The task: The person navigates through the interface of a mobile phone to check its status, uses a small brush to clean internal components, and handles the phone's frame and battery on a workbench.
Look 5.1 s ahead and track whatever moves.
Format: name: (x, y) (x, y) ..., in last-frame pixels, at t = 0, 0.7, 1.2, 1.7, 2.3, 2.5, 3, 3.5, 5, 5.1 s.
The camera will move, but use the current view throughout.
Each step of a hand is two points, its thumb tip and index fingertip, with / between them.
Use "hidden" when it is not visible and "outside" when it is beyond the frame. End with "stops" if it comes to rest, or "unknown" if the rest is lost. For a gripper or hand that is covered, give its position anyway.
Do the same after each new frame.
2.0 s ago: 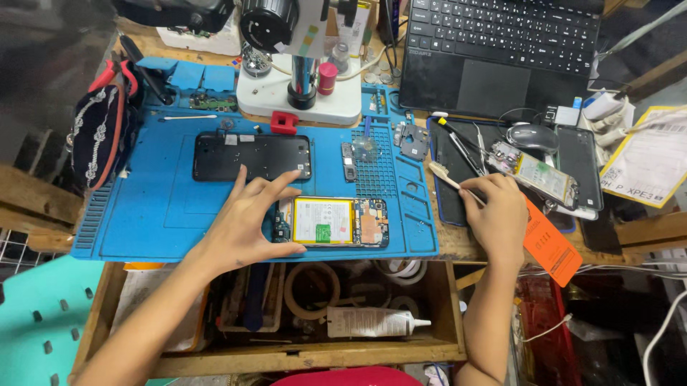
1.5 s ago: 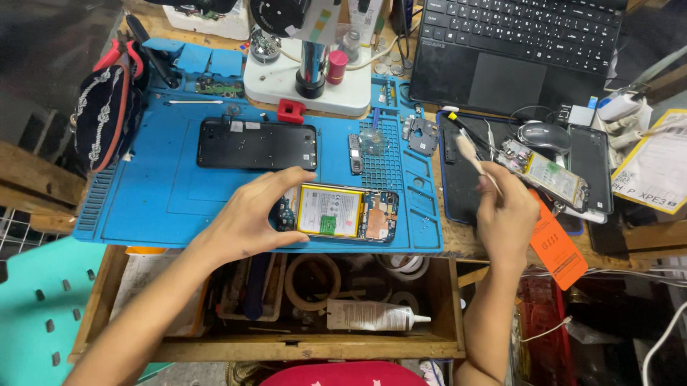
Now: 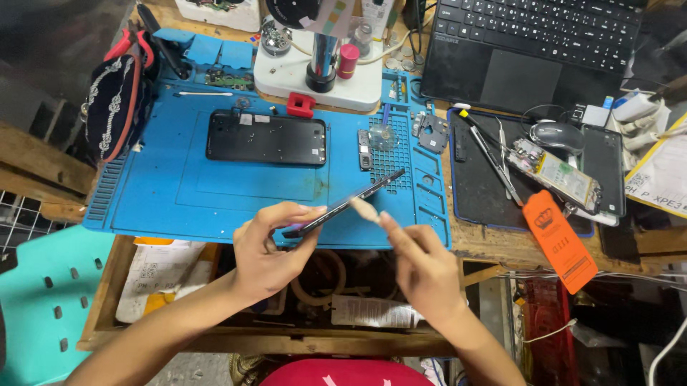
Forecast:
smartphone with back cover removed: (343, 204) (343, 198) (338, 192) (331, 186) (335, 187) (334, 187) (331, 187) (334, 189) (380, 168) (389, 166)
cream toothbrush: (389, 228) (453, 188) (407, 195) (423, 184) (404, 164) (403, 178) (421, 154) (425, 177) (466, 165) (466, 165)
left hand: (319, 225)/(304, 204) (315, 218)/(296, 194) (313, 216)/(300, 186) (309, 209)/(310, 179) (317, 213)/(320, 177) (316, 210)/(319, 176) (315, 203)/(317, 168) (316, 206)/(320, 175) (331, 245)/(336, 165) (339, 255)/(321, 146)
right hand: (404, 243)/(385, 215) (457, 204)/(451, 178) (415, 205)/(403, 181) (425, 187)/(421, 170) (398, 169)/(401, 158) (395, 184)/(396, 174) (416, 163)/(417, 151) (419, 186)/(419, 173) (400, 212)/(373, 154) (392, 222)/(371, 158)

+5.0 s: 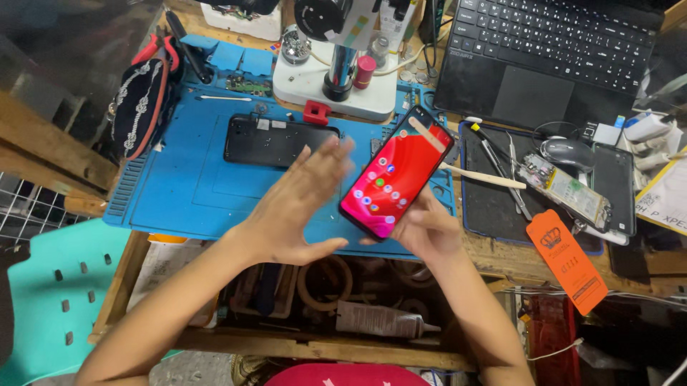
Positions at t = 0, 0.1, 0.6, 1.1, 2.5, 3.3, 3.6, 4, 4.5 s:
smartphone with back cover removed: (396, 173) (404, 171) (393, 188) stops
left hand: (344, 245)/(355, 167) (352, 255)/(342, 148) (354, 262)/(361, 175) (357, 261)/(365, 180) (356, 259)/(366, 177) (360, 266)/(362, 169) (359, 261)/(365, 176) (356, 260)/(375, 189) (357, 257)/(375, 187)
right hand: (414, 216)/(389, 159) (406, 226)/(386, 163) (402, 238)/(385, 194) (374, 248)/(376, 190) (399, 214)/(389, 187) (401, 222)/(384, 190) (433, 189)/(388, 182) (398, 223)/(389, 189) (415, 201)/(387, 191)

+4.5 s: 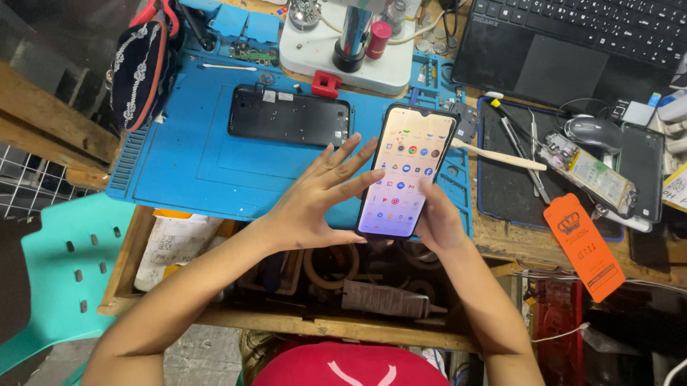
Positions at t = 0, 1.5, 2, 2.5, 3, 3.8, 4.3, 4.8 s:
left hand: (363, 243)/(384, 170) (365, 244)/(383, 169) (364, 242)/(385, 176) (364, 241)/(380, 184) (364, 242)/(384, 192) (364, 242)/(384, 193) (364, 243)/(378, 194) (364, 243)/(378, 194)
right hand: (426, 185)/(395, 173) (406, 207)/(394, 170) (420, 195)/(396, 170) (421, 215)/(399, 176) (424, 209)/(400, 171) (426, 210)/(400, 167) (418, 214)/(401, 172) (414, 207)/(390, 169)

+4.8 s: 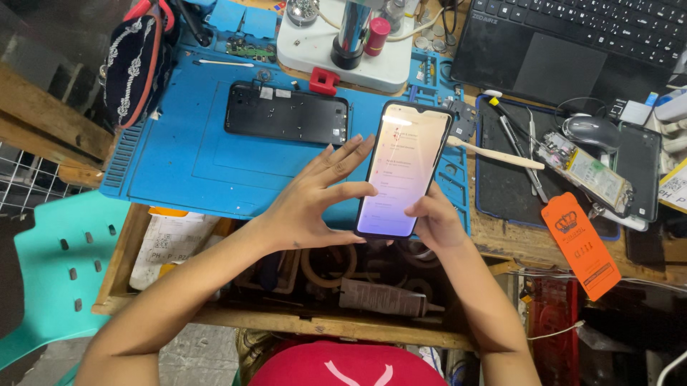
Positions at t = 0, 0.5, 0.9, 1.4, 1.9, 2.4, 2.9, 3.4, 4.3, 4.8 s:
left hand: (362, 241)/(376, 192) (362, 241)/(377, 192) (362, 241)/(377, 190) (364, 241)/(381, 182) (363, 241)/(380, 169) (362, 243)/(380, 166) (363, 243)/(377, 158) unknown
right hand: (412, 206)/(388, 167) (412, 193)/(393, 167) (412, 191)/(387, 173) (411, 189)/(386, 166) (419, 182)/(384, 161) (397, 211)/(392, 166) (399, 203)/(385, 163) (408, 193)/(385, 162) (433, 177)/(390, 164) (435, 176)/(393, 162)

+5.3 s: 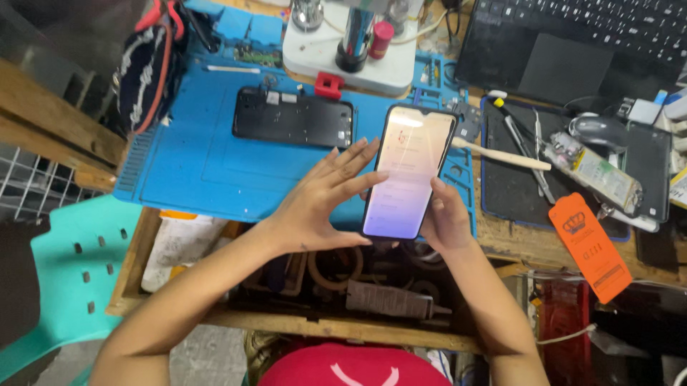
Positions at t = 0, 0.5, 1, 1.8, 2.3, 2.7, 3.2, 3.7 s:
right hand: (437, 179)/(398, 168) (436, 183)/(390, 169) (431, 183)/(389, 173) (422, 181)/(387, 168) (424, 180)/(387, 169) (423, 181)/(386, 172) (424, 180)/(388, 171) (434, 182)/(394, 170)

